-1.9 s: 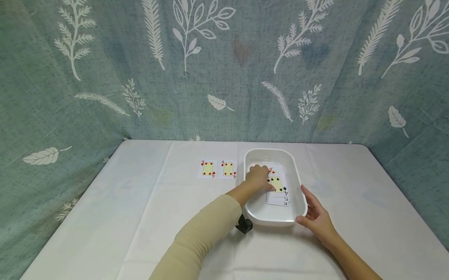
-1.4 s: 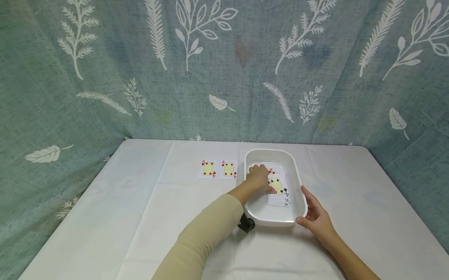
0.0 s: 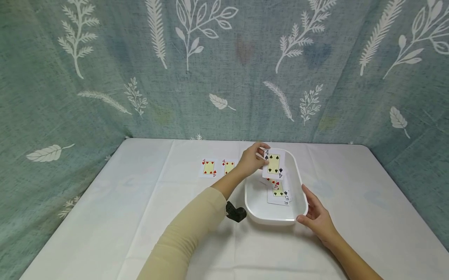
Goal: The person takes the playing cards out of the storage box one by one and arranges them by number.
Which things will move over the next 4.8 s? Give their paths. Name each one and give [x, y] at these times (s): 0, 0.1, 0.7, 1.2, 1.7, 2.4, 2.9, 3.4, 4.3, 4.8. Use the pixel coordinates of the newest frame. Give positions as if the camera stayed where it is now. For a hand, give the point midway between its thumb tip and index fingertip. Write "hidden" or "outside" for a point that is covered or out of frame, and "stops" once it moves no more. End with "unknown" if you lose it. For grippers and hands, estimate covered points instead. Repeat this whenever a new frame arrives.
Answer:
four of spades playing card: [274, 164] [271, 163] [249, 153] [228, 152] [203, 153] [189, 162] [189, 164] stops
left hand: [261, 155] [258, 153] [237, 144] [215, 143] [190, 145] [177, 153] [177, 155] [178, 157] [178, 159] [183, 155]

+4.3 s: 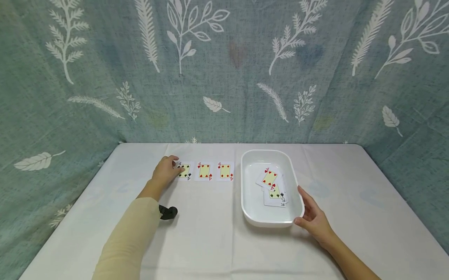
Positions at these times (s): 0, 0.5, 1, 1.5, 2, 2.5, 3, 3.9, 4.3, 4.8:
left hand: [173, 163] [178, 159] [195, 153] [218, 149] [246, 147] [262, 156] [260, 171] [258, 178] [258, 177] [261, 168]

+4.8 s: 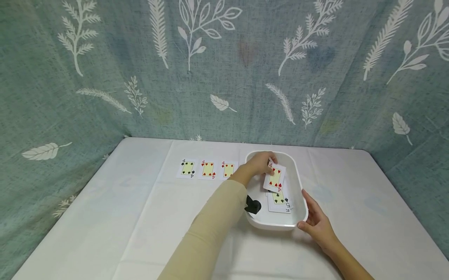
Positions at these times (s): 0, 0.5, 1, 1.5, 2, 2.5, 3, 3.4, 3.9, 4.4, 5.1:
four of hearts playing card: [274, 177] [272, 173] [258, 167] [236, 162] [214, 158] [193, 160] [169, 164] [168, 164] [168, 166] stops
left hand: [266, 169] [267, 162] [251, 155] [229, 151] [206, 146] [184, 147] [161, 151] [159, 152] [159, 155] [159, 158] [154, 156]

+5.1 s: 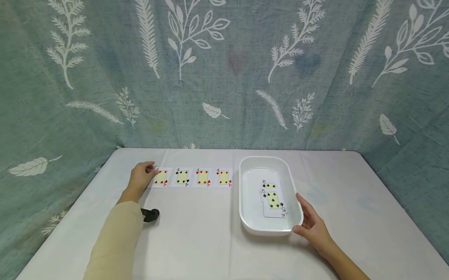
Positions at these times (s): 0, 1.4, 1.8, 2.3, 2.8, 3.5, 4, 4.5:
left hand: [147, 165] [164, 159] [177, 159] [198, 161] [223, 164] [259, 174] [272, 185] [267, 194]

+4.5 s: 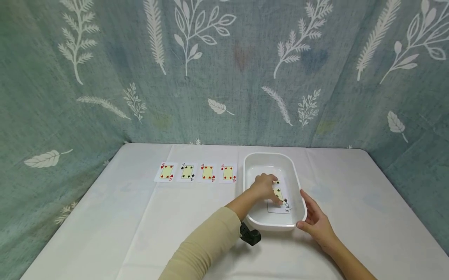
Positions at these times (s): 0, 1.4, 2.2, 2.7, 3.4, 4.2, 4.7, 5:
five of spades playing card: [278, 196] [277, 182] [251, 190] [231, 199] [225, 198] stops
left hand: [271, 191] [268, 171] [242, 176] [223, 186] [217, 187] [219, 189] stops

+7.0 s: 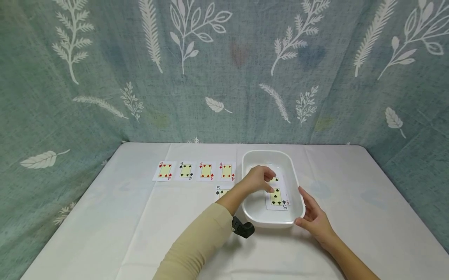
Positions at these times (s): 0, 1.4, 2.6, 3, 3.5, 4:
five of clubs playing card: [276, 197] [278, 188] [260, 182] [245, 183] [225, 188] [205, 190]
left hand: [267, 183] [268, 179] [250, 169] [235, 170] [214, 175] [194, 178]

